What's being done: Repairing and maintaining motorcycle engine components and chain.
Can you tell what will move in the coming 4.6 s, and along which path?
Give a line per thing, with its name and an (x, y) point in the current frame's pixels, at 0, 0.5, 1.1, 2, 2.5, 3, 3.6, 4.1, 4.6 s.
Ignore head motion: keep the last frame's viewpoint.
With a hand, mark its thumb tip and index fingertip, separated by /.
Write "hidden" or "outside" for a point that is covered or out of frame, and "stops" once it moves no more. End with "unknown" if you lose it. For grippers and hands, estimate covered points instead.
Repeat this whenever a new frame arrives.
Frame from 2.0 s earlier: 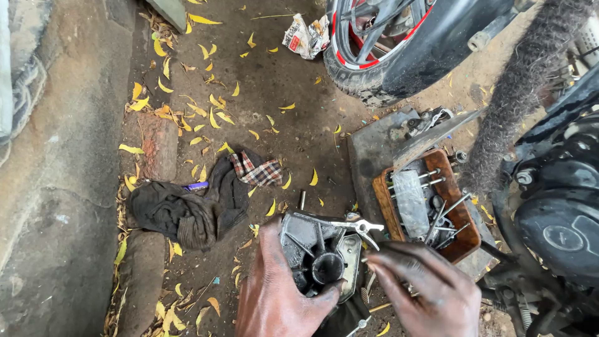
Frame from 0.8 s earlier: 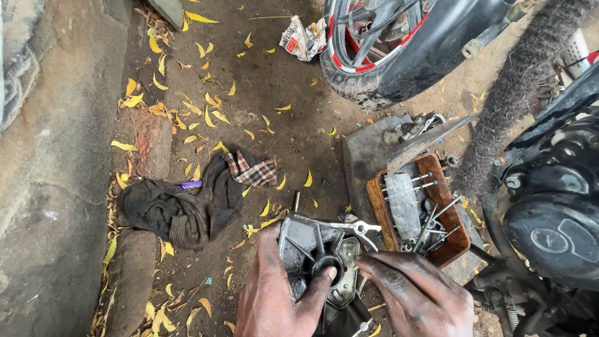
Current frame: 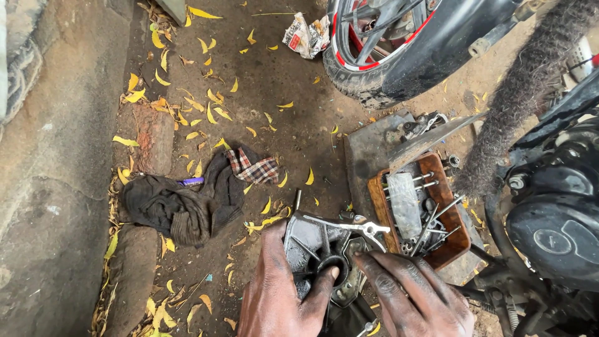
black metal engine cover: (327, 270) (327, 271) (327, 272) (324, 274) (324, 270) (303, 258) (305, 255) (312, 259) (317, 264)
small steel bolt: (357, 254) (359, 251) hidden hidden (353, 251) (339, 232) (337, 231) (345, 238) (349, 245)
left hand: (328, 274)/(288, 219) (328, 274)/(294, 222) (330, 275)/(293, 222) (326, 275)/(291, 223) (326, 269)/(292, 219) (309, 249)/(270, 203) (310, 253)/(271, 206) (316, 255)/(281, 208) (319, 263)/(285, 213)
right hand: (381, 287)/(362, 254) (365, 272)/(368, 250) (366, 279)/(366, 249) (383, 290)/(363, 251) (424, 259)/(430, 255) (391, 272)/(388, 268) (381, 275)/(388, 266) (374, 260)/(377, 252) (391, 269)/(385, 249)

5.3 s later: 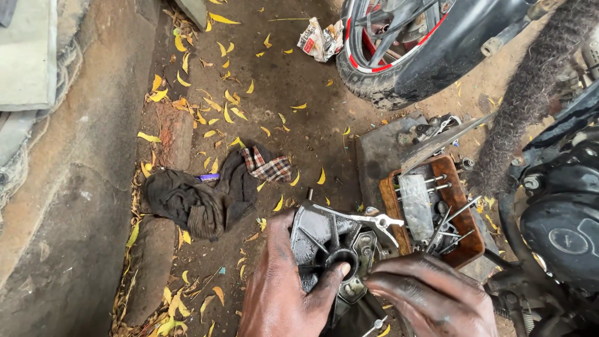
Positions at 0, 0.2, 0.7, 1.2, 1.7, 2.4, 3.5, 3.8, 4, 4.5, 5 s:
left hand: (340, 268)/(302, 216) (338, 265)/(301, 211) (335, 267)/(298, 209) (336, 266)/(293, 213) (334, 265)/(294, 207) (333, 265)/(296, 206) (334, 267)/(299, 210) stops
right hand: (376, 299)/(372, 279) (377, 304)/(369, 283) (392, 315)/(365, 277) (394, 316)/(370, 274) (393, 317)/(368, 280) (391, 316)/(370, 279) (393, 324)/(359, 291) (390, 320)/(360, 288) (387, 312)/(363, 283) (381, 307)/(362, 284) (386, 304)/(367, 283)

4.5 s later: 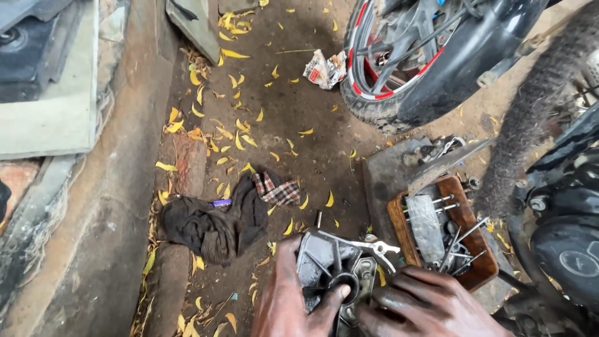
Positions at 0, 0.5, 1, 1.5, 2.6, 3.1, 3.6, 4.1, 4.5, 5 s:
black metal engine cover: (337, 286) (339, 287) (344, 289) (344, 292) (343, 296) (344, 296) (347, 301) (347, 303) (347, 303) (341, 296)
small steel bolt: hidden hidden hidden hidden (364, 317) (367, 318) (370, 324) (370, 327) (369, 326) (361, 316)
left hand: (337, 289)/(305, 233) (342, 286)/(305, 235) (344, 291)/(311, 235) (348, 291)/(310, 235) (345, 293)/(309, 236) (347, 295)/(310, 238) (351, 300)/(314, 241) (349, 303)/(317, 242) (350, 303)/(316, 241) (343, 294)/(311, 238)
right hand: (388, 327)/(369, 305) (393, 324)/(373, 303) (400, 334)/(370, 313) (396, 331)/(381, 316) (388, 304)/(388, 285) (395, 311)/(382, 280) (397, 313)/(381, 284) (398, 300)/(375, 289) (393, 304)/(376, 292) (392, 320)/(373, 276)

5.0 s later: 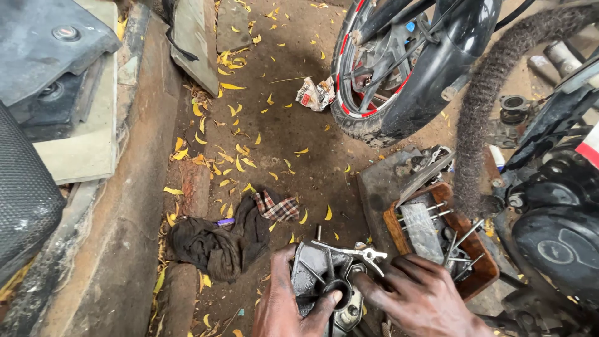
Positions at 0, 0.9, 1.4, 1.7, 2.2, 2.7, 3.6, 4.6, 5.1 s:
black metal engine cover: (332, 293) (312, 245) (310, 248) (314, 248) (311, 245) (287, 221) (268, 204) (237, 182) (239, 186)
T-handle socket wrench with blue grip: hidden (311, 332) (311, 332) (311, 332) (311, 332) (311, 332) (320, 292) (385, 277) (371, 249)
small steel bolt: hidden hidden hidden hidden hidden (306, 191) (283, 176) (246, 156) (251, 160)
small steel bolt: (352, 310) (332, 245) (331, 250) (335, 249) (326, 244) (305, 218) (285, 199) (248, 177) (253, 181)
left hand: (334, 290)/(303, 244) (318, 223)/(292, 189) (318, 228)/(291, 190) (321, 226)/(293, 188) (314, 219)/(292, 192) (286, 201)/(261, 176) (268, 188)/(237, 164) (238, 172)/(198, 147) (240, 174)/(202, 145)
right hand: (383, 314)/(361, 273) (363, 218)/(349, 209) (361, 234)/(342, 218) (366, 231)/(345, 218) (348, 221)/(340, 210) (350, 215)/(350, 202) outside (456, 305)/(435, 287) (453, 335)/(439, 317)

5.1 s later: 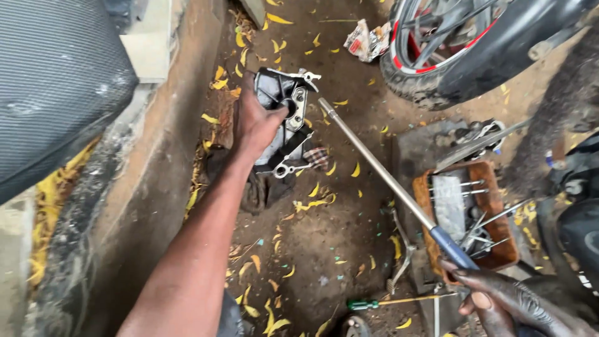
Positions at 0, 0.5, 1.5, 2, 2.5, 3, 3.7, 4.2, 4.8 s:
T-handle socket wrench with blue grip: (410, 203) (391, 203) (388, 197) (409, 179) (407, 190) (390, 192) (400, 189) (406, 187) (401, 195)
small steel bolt: (298, 119) (306, 128) hidden hidden hidden hidden hidden hidden hidden
left hand: (287, 109)/(252, 72) (295, 116)/(259, 75) (287, 119)/(261, 77) (290, 116)/(267, 80) (291, 114)/(269, 79) (286, 112)/(258, 74) (286, 112)/(261, 78) (290, 112)/(267, 82) (289, 110)/(269, 81)
right hand: (475, 294)/(465, 277) (457, 286)/(447, 266) (484, 300)/(503, 232) (508, 262)/(492, 243) (515, 277)/(505, 276) (482, 297)/(488, 260) (495, 296)/(497, 257) (514, 279)/(508, 275) (514, 278)/(536, 255)

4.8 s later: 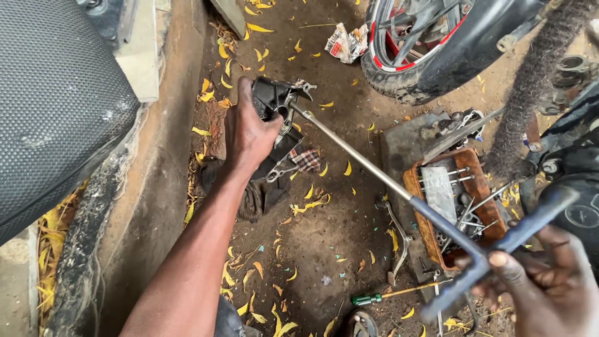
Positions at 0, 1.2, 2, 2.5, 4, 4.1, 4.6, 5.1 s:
T-handle socket wrench with blue grip: (393, 185) (393, 179) (399, 175) (393, 183) (398, 171) (397, 179) (401, 174) (396, 178)
left hand: (279, 114)/(258, 88) (272, 113)/(239, 80) (277, 113)/(256, 88) (279, 113)/(256, 88) (275, 108)/(255, 85) stops
right hand: (505, 254)/(523, 230) (493, 240)/(508, 213) (503, 253)/(555, 220) (486, 278)/(480, 247) (498, 260)/(505, 221) (493, 266)/(492, 237) (511, 255)/(526, 214) (495, 269)/(494, 249)

